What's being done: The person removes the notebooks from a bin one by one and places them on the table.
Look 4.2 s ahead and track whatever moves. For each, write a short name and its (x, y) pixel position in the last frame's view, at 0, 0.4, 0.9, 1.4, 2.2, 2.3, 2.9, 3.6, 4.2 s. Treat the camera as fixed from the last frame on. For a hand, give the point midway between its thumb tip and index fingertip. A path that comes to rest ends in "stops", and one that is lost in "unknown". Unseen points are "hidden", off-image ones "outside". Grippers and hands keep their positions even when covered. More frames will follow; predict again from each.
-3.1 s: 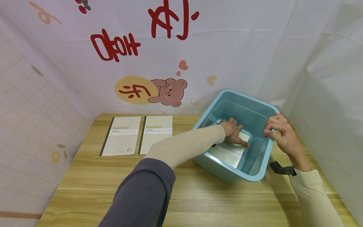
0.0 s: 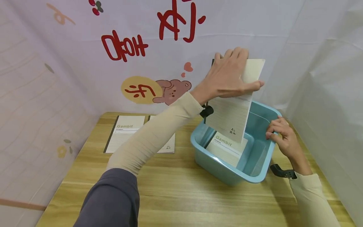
cream Gambit notebook: (231, 101) (203, 96) (165, 119) (136, 143) (113, 179) (113, 179) (110, 185) (107, 183) (107, 183)
left hand: (254, 74) (221, 67) (184, 93) (149, 123) (131, 156) (132, 158) (131, 161) (142, 138) (170, 121)

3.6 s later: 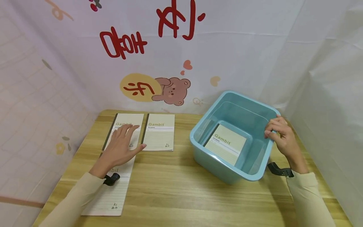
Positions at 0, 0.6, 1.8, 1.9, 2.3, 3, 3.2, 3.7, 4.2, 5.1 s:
left hand: (141, 136) (169, 120) (227, 104) unknown

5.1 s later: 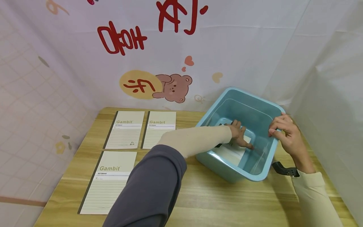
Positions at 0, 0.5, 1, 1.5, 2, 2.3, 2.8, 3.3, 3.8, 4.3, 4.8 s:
cream Gambit notebook: (230, 148) (234, 146) (235, 142) (236, 138) (237, 131) (241, 128) (239, 120) (241, 110) (224, 104) (182, 122) (155, 147)
left hand: (250, 140) (250, 139) (253, 133) (255, 129) (258, 117) (263, 112) (262, 100) (266, 82) (248, 72) (206, 90) (174, 120)

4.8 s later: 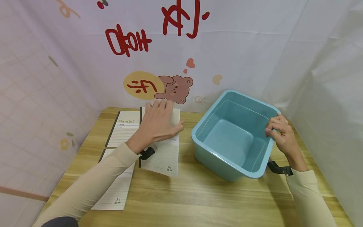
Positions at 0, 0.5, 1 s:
cream Gambit notebook: (160, 141) (157, 165) (153, 178)
left hand: (176, 119) (172, 143) (172, 154)

